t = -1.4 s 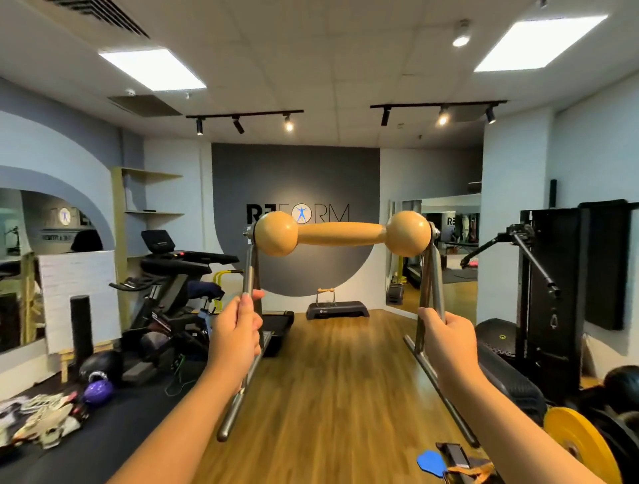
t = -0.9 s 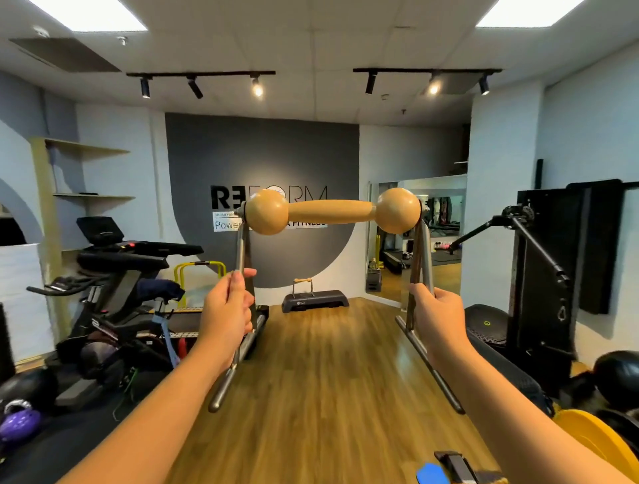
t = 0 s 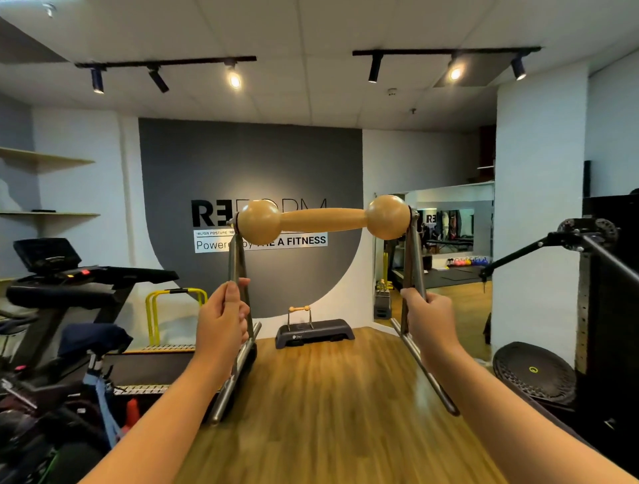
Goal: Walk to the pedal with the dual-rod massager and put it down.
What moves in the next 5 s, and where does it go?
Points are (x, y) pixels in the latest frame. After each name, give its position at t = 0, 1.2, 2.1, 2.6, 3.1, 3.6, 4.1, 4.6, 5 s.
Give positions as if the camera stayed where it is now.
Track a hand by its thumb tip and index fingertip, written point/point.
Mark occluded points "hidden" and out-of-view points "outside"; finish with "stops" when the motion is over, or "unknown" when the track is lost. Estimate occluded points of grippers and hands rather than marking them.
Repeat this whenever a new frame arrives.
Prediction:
wooden dual-ball massager on metal frame: (323, 220) (343, 224) (340, 227) (340, 229) (336, 231) (336, 237) (331, 251) (329, 263) (331, 278)
left hand: (236, 281)/(253, 280) (315, 244)/(320, 249) (321, 240)/(324, 241) (324, 242)/(327, 245) (321, 241)/(324, 243) (323, 246)/(326, 248) (321, 257)/(322, 259) (319, 267)/(320, 268) (322, 281)/(323, 281)
right hand: (401, 289)/(405, 306) (369, 247)/(368, 253) (358, 243)/(357, 245) (355, 242)/(355, 246) (350, 243)/(349, 246) (349, 247)/(349, 250) (344, 259)/(343, 260) (341, 269)/(341, 269) (343, 280)/(344, 283)

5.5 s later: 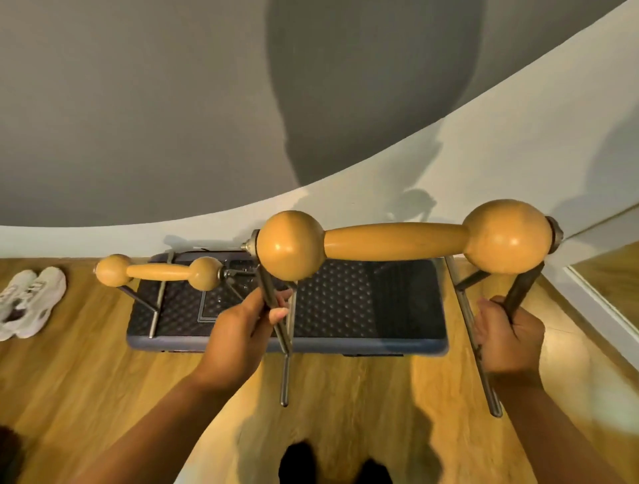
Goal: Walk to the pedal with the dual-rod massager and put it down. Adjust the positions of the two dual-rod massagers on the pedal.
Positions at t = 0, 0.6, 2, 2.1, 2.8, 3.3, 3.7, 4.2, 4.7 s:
wooden dual-ball massager on metal frame: (395, 242) (350, 257) (366, 280) (365, 280) (355, 280) (358, 282) (356, 289) stops
left hand: (283, 308)/(291, 299) (285, 304)/(288, 298) (293, 307)/(292, 303) (294, 307)/(293, 304) (297, 307)/(293, 308) (298, 313)/(293, 316) (284, 320)/(272, 297) (229, 278)/(215, 223) (152, 294)/(153, 218)
right hand: (484, 302)/(487, 332) (413, 293)/(415, 310) (409, 303)/(405, 315) (409, 304)/(405, 315) (408, 304)/(407, 319) (402, 317)/(407, 309) (377, 332)/(383, 342) (307, 257)/(322, 184) (283, 283)/(294, 209)

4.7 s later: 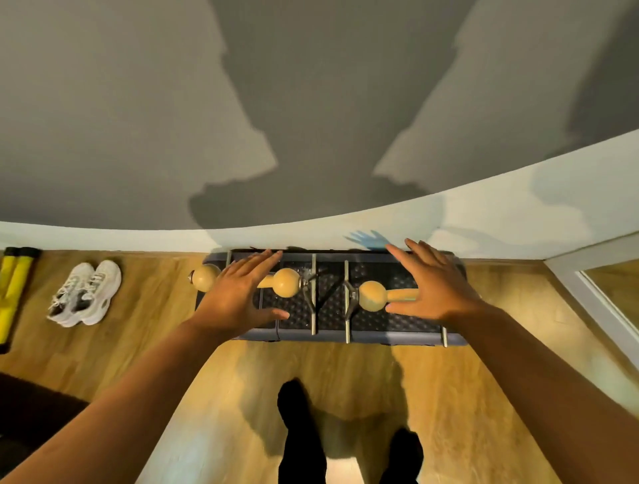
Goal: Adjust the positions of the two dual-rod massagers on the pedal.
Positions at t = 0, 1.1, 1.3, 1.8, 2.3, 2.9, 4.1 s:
wooden dual-ball massager on metal frame: (411, 295) (420, 298) (418, 296) (401, 287) (394, 289) stops
wooden dual-ball massager on metal frame: (246, 280) (245, 281) (246, 283) (256, 280) stops
left hand: (287, 313)/(276, 250) (267, 299)/(260, 292) (269, 299)/(262, 294) (279, 294)/(271, 290) (281, 299)/(275, 293) (282, 296)/(275, 291) (279, 293)/(275, 271)
right hand: (385, 305)/(389, 244) (401, 311)/(400, 307) (401, 308)/(399, 304) (384, 296)/(382, 293) (376, 296)/(376, 295) (376, 295)/(375, 292) (371, 296)/(370, 267)

